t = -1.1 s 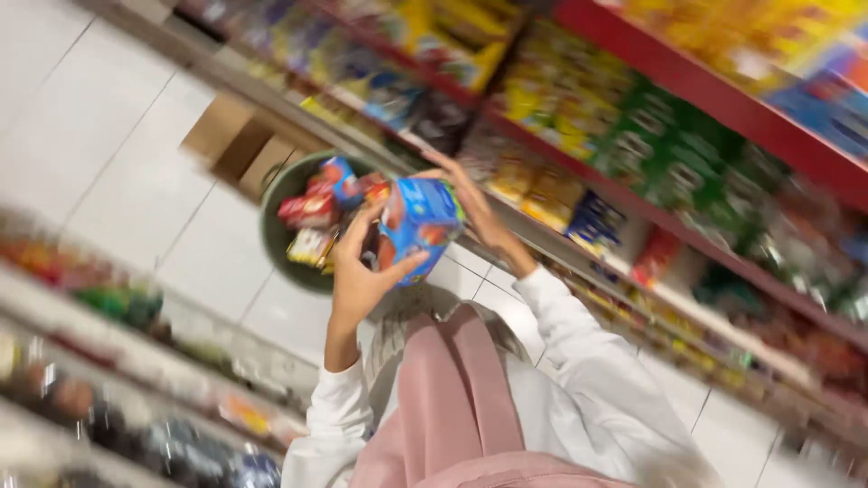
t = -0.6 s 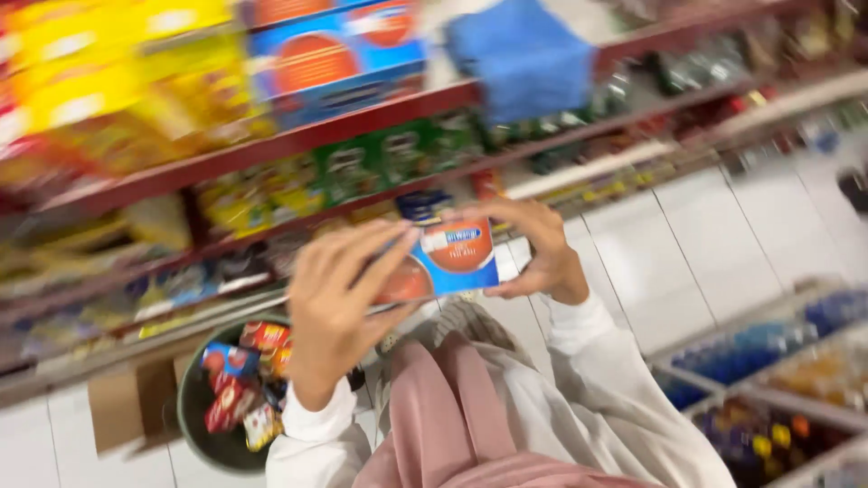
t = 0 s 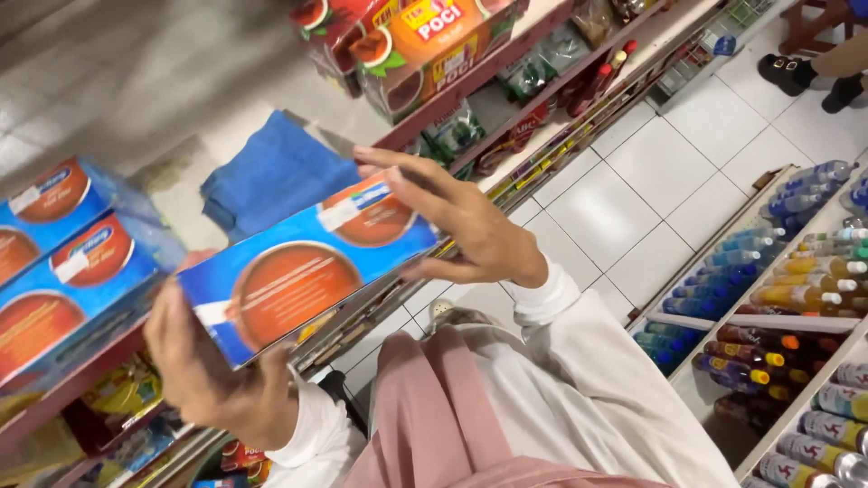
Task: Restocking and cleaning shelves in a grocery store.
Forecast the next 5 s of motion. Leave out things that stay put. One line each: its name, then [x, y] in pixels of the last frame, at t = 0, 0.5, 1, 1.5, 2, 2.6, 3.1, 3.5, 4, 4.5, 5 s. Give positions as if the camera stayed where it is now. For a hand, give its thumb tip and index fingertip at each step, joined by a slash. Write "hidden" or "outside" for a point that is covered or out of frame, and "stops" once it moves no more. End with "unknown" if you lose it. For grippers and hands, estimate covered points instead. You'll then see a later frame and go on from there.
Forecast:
blue SariWangi tea box: [309, 267] [238, 290] [300, 282] [345, 244] [330, 185] [297, 213] [219, 184] stops
blue SariWangi tea box: [263, 479] [263, 479] [263, 479] [263, 479] [263, 479] [263, 479] [263, 479] [263, 479] [263, 479] [263, 479] outside
left hand: [292, 315]/[177, 289] [269, 321]/[159, 330] [280, 356]/[199, 366] [299, 354]/[245, 385] [276, 337]/[231, 392] [272, 328]/[221, 398] [277, 380]/[270, 439] [359, 433]/[355, 429] outside [354, 455]/[355, 451] [343, 460]/[344, 452]
right hand: [421, 289]/[392, 183] [355, 262]/[342, 169] [358, 272]/[353, 162] [374, 269]/[372, 174] [321, 246]/[299, 155] [291, 287]/[244, 191] [359, 265]/[388, 161] [391, 395]/[399, 382] [391, 399]/[392, 389] [350, 458]/[332, 435] [341, 461]/[327, 446]

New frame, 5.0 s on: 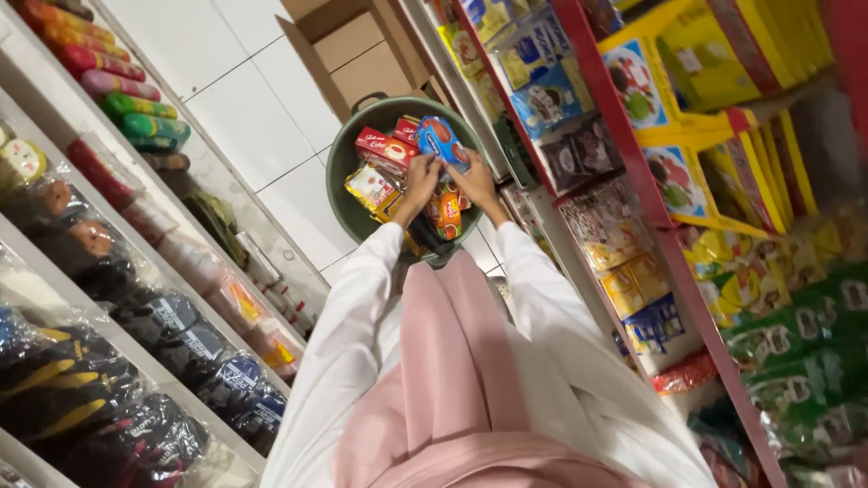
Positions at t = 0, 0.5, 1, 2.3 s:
blue SariWangi tea box: [442, 144] [603, 290] outside hidden
left hand: [437, 157]/[437, 153] [556, 260]/[567, 192] outside outside
right hand: [448, 166]/[463, 146] [614, 282]/[597, 239] outside outside

